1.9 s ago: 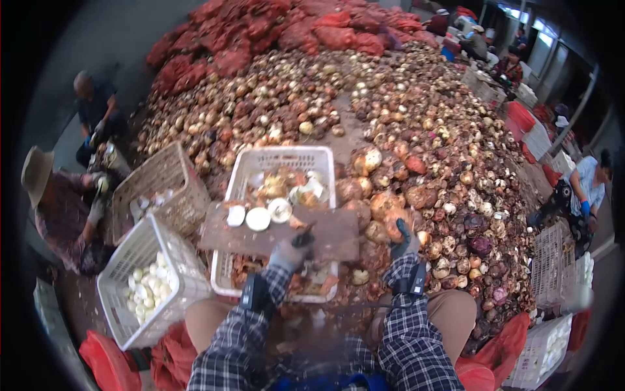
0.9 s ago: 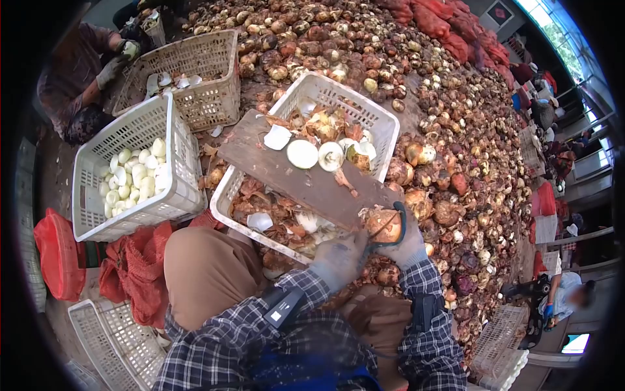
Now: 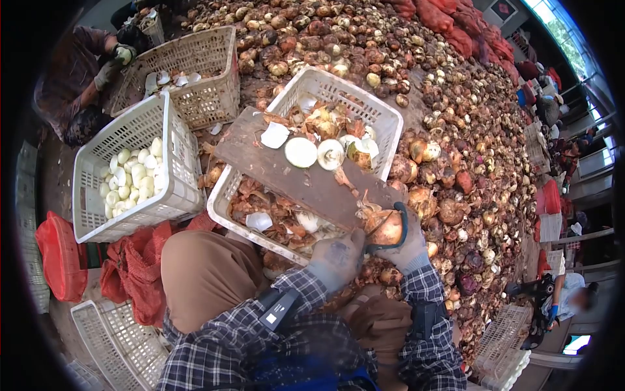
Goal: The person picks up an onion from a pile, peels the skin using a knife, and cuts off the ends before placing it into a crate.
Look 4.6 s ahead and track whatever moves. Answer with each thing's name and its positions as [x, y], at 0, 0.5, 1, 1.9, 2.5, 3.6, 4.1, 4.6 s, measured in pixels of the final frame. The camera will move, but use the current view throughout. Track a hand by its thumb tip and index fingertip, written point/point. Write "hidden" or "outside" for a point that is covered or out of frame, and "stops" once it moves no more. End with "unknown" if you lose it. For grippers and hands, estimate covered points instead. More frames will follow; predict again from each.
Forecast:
large onion: [385, 227] [386, 228] [385, 226] [376, 225] [376, 217] [375, 212] [382, 208] [378, 228]
knife with wooden handle: [371, 233] [369, 234] [354, 225] [327, 209] [359, 225] hidden hidden [337, 200]
left hand: [358, 257]/[354, 242] [358, 253]/[355, 233] [357, 252]/[354, 239] [316, 233]/[315, 229] [356, 251]/[349, 236] [351, 246]/[347, 231] [345, 242]/[336, 231] [340, 218]/[334, 211]
right hand: [373, 251]/[398, 208] [372, 250]/[398, 208] [373, 249]/[397, 205] [379, 226]/[387, 219] [393, 199]/[392, 192] [387, 186]/[386, 186] [390, 184]/[387, 180] [387, 214]/[388, 216]

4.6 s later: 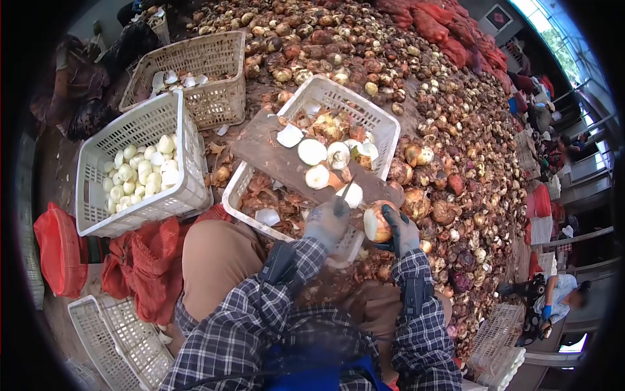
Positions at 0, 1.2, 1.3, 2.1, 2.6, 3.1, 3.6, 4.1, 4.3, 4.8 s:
large onion: [380, 222] [374, 214] [374, 212] [373, 211] [373, 209] [377, 217] [390, 209] [398, 211] [418, 199] [432, 201]
knife with wooden handle: [344, 195] [352, 229] [356, 226] [360, 212] [347, 205] [333, 197] [363, 178] [366, 167] [380, 169] [387, 217]
left hand: [347, 212]/[340, 205] [353, 238]/[350, 217] [354, 237]/[348, 223] [357, 239]/[345, 219] [344, 238]/[338, 222] [334, 217]/[324, 207] [370, 197]/[364, 183] [368, 190]/[360, 174] [383, 190]/[377, 164] [373, 240]/[388, 209]
right hand: [388, 209]/[388, 212] [360, 233]/[388, 196] [360, 231]/[386, 195] [360, 227]/[385, 193] [363, 226]/[382, 191] [370, 236]/[393, 197] [397, 205]/[391, 193] [432, 217]/[398, 192] [454, 204]/[416, 181] [424, 223]/[445, 181]

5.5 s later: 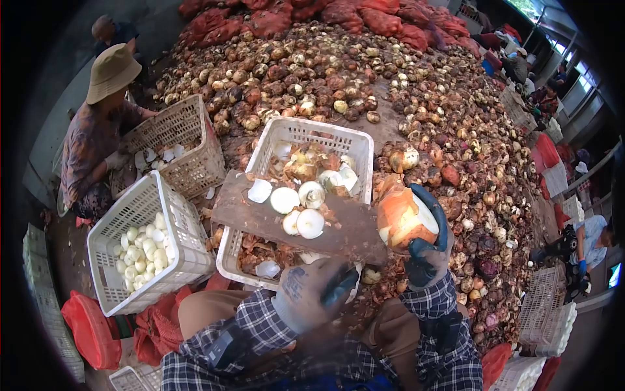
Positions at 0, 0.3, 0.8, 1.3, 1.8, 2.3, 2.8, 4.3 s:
large onion: [406, 218] [416, 210] [399, 218] [399, 218] [400, 217] [407, 218] [408, 218] [410, 222]
knife with wooden handle: [352, 264] [358, 257] [369, 256] [364, 245] [366, 249] [351, 242] [361, 240] [352, 243]
left hand: [344, 288]/[348, 269] [349, 283]/[350, 256] [340, 270]/[349, 233] [335, 262]/[344, 225] [338, 264]/[348, 229] [333, 259]/[343, 224] [339, 262]/[342, 225] [340, 265]/[345, 233]
right hand: [416, 244]/[419, 191] [446, 222]/[427, 193] [436, 217]/[401, 199] [433, 219]/[406, 198] [420, 235]/[409, 202] [402, 242]/[424, 196] [382, 239]/[430, 196] [377, 246]/[441, 196]

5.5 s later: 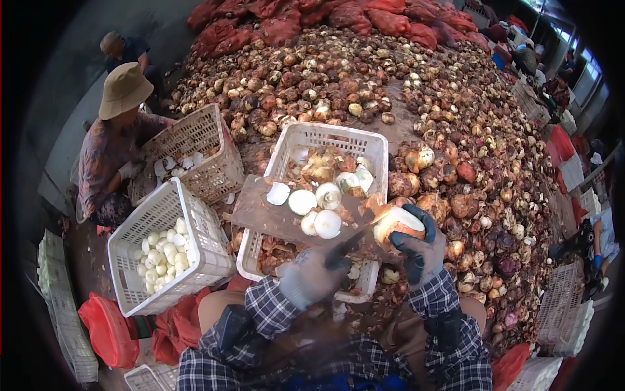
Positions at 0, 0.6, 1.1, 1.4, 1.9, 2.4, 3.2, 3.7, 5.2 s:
large onion: [398, 228] [405, 221] [395, 232] [385, 243] [390, 241] [415, 228] [416, 226] [407, 231] [408, 228]
knife with wooden handle: [350, 243] [366, 240] [360, 228] [365, 230] [353, 216] [357, 226] [386, 261] [374, 241] [365, 240]
left hand: [348, 269]/[351, 247] [350, 263]/[350, 231] [370, 244]/[365, 206] [364, 247]/[362, 216] [351, 235]/[345, 210] [346, 255]/[347, 219] [356, 279]/[369, 239] [347, 252]/[353, 218] [359, 261]/[365, 227]
right hand: [399, 238]/[408, 210] [423, 227]/[417, 206] [400, 242]/[402, 213] [379, 255]/[378, 224] [401, 249]/[392, 215] [425, 243]/[418, 212] [426, 247]/[428, 210] [425, 236]/[408, 219] [411, 242]/[424, 205]

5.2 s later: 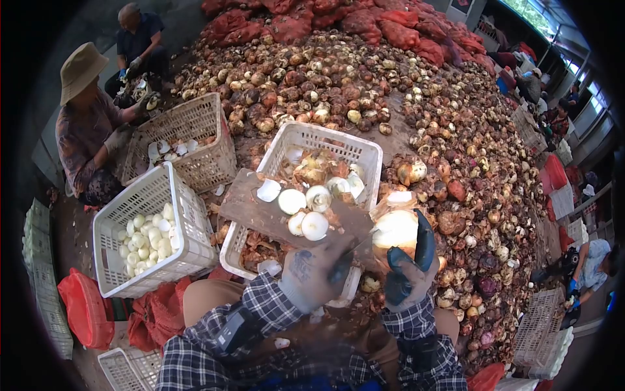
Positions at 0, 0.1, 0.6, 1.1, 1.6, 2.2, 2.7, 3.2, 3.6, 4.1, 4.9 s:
large onion: [395, 238] [394, 238] [378, 245] [364, 258] [359, 250] [389, 248] [395, 241] [400, 240] [375, 260] [349, 240] [373, 257]
knife with wooden handle: [352, 245] [347, 246] [339, 238] [326, 257] [303, 215] [328, 224] [319, 233] [332, 238] [323, 217] [296, 214] [324, 235]
left hand: [343, 265]/[353, 232] [342, 263]/[352, 230] [336, 252]/[338, 229] [340, 231]/[346, 225] [332, 227]/[330, 224] [340, 242]/[329, 212] [331, 241]/[327, 216] [339, 254]/[337, 225] [334, 242]/[333, 226] [315, 221]/[319, 216] [339, 236]/[343, 226]
right hand: [397, 251]/[413, 217] [397, 251]/[417, 216] [392, 253]/[385, 222] [353, 283]/[376, 219] [370, 258]/[365, 228] [412, 268]/[393, 224] [415, 259]/[402, 221] [422, 264]/[411, 227] [398, 283]/[382, 219] [361, 261]/[378, 214] [401, 274]/[374, 215]

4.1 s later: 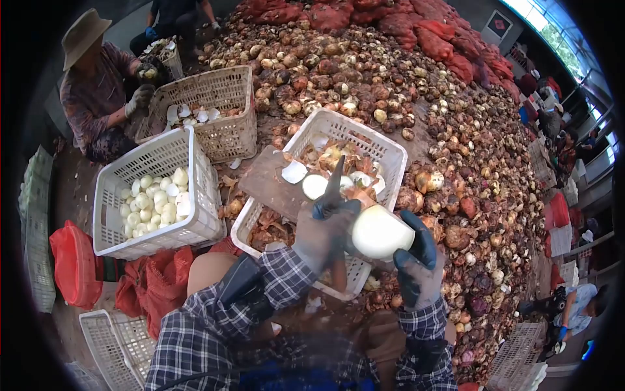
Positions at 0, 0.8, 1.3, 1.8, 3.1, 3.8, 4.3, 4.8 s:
large onion: [382, 234] [406, 254] [389, 248] [408, 255] [418, 261] [392, 253] [421, 252] [409, 248]
knife with wooden handle: [333, 200] [357, 226] [346, 210] [303, 181] [330, 177] [362, 214] [379, 242] [390, 259]
left hand: [352, 210]/[354, 205] [374, 228]/[374, 219] [374, 235]/[371, 205] [328, 182]/[343, 179] [353, 199]/[356, 196] [376, 232]/[380, 223] [375, 253]/[380, 233] [372, 272]/[373, 247]
right hand: [395, 256]/[410, 214] [435, 273]/[408, 215] [381, 263]/[402, 223] [423, 276]/[409, 220] [469, 255]/[407, 218] [374, 274]/[409, 219] [435, 277]/[430, 217] [407, 266]/[422, 226]

